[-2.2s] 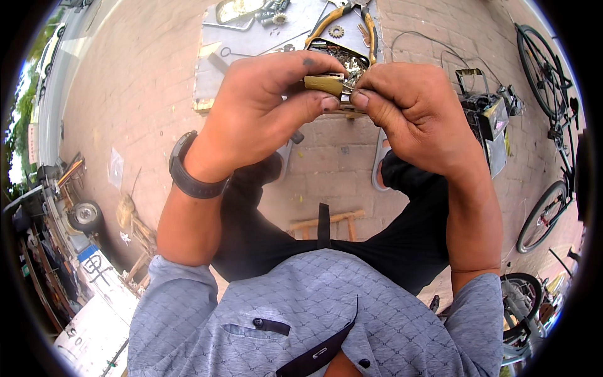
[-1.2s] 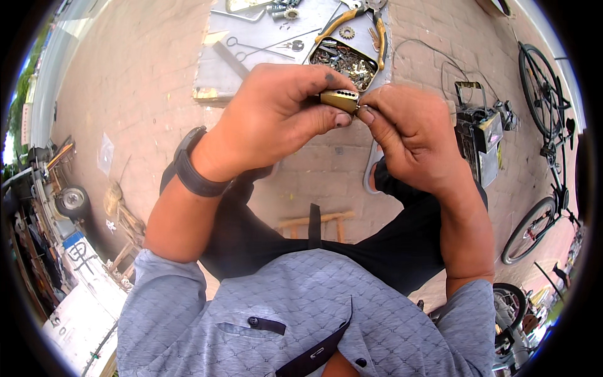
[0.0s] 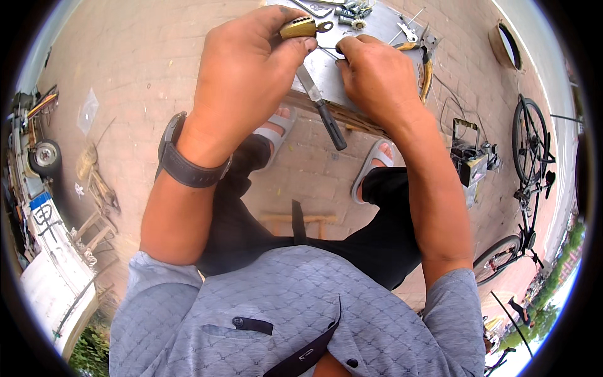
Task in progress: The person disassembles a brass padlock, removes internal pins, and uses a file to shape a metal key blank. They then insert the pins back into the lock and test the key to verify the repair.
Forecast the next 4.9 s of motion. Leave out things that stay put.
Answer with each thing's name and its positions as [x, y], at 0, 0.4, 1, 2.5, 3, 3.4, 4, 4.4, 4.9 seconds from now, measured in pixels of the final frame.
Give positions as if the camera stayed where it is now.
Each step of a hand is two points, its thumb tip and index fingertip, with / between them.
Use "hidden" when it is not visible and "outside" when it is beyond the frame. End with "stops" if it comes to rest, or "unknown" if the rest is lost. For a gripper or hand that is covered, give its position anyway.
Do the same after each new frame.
brass padlock: [299, 28] [306, 37] [377, 70] [412, 94] [413, 94] [415, 95] stops
small metal key: [323, 27] [330, 37] [399, 75] [427, 102] [428, 103] stops
black wire pick with looped handle: [328, 52] [340, 53] [473, 57] [501, 108] [501, 108] [499, 108] [504, 114] stops
left hand: [310, 43]/[309, 22] [310, 50]/[312, 33] [374, 79]/[380, 60] [408, 100]/[416, 82] stops
right hand: [353, 60]/[352, 59] [356, 43]/[352, 39] [425, 65]/[419, 53] [464, 98]/[460, 85] [465, 98]/[462, 85] [459, 98]/[457, 85] [465, 101]/[462, 90] [464, 99]/[461, 88] [460, 101]/[458, 90]

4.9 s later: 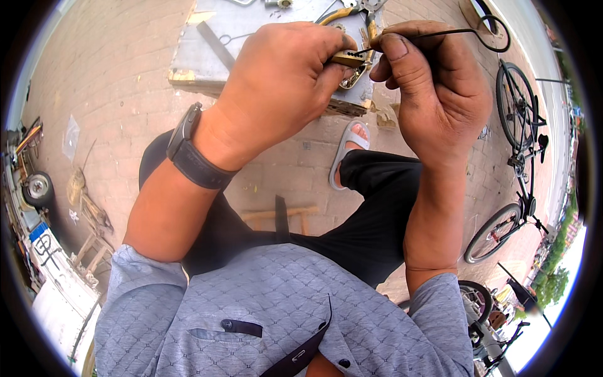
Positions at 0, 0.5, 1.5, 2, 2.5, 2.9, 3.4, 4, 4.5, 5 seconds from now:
brass padlock: [348, 59] [350, 62] [311, 87] [305, 92] [307, 91] [306, 89] [311, 93] [304, 95] [303, 113] [255, 81]
small metal key: [369, 64] [358, 73] [333, 94] [326, 100] [328, 98] [330, 96] [332, 100] [328, 102] [328, 119] [351, 110]
black wire pick with looped handle: [435, 34] [418, 28] [311, 13] [303, 17] [292, 16] [301, 16] [319, 28] [314, 31] [316, 44] [240, 36]
left hand: [339, 65]/[348, 45] [338, 68]/[348, 51] [306, 99]/[327, 76] [302, 106]/[319, 86] [307, 105]/[325, 84] [300, 100]/[318, 82] [304, 106]/[327, 82] [301, 106]/[324, 86] [299, 124]/[320, 102] [263, 104]/[279, 79]
right hand: [389, 44]/[387, 33] [372, 45]/[371, 37] [337, 105]/[351, 107] [333, 109]/[345, 114] [332, 110]/[344, 116] [338, 112]/[349, 109] [334, 110]/[349, 111] [330, 111]/[348, 114] [329, 129]/[346, 130] [355, 122]/[358, 120]

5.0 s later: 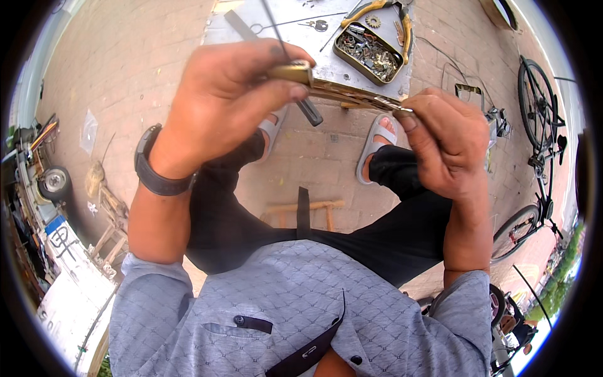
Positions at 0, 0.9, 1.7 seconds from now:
brass padlock: [291, 73] [336, 87] [342, 89]
small metal key: [392, 106] [346, 94] [350, 94]
black wire pick with looped handle: [274, 24] [357, 40] [392, 71]
left hand: [300, 97]/[318, 71] [331, 94]/[354, 70] [335, 96]/[357, 73]
right hand: [396, 119]/[400, 117] [362, 100]/[353, 118] [366, 96]/[358, 117]

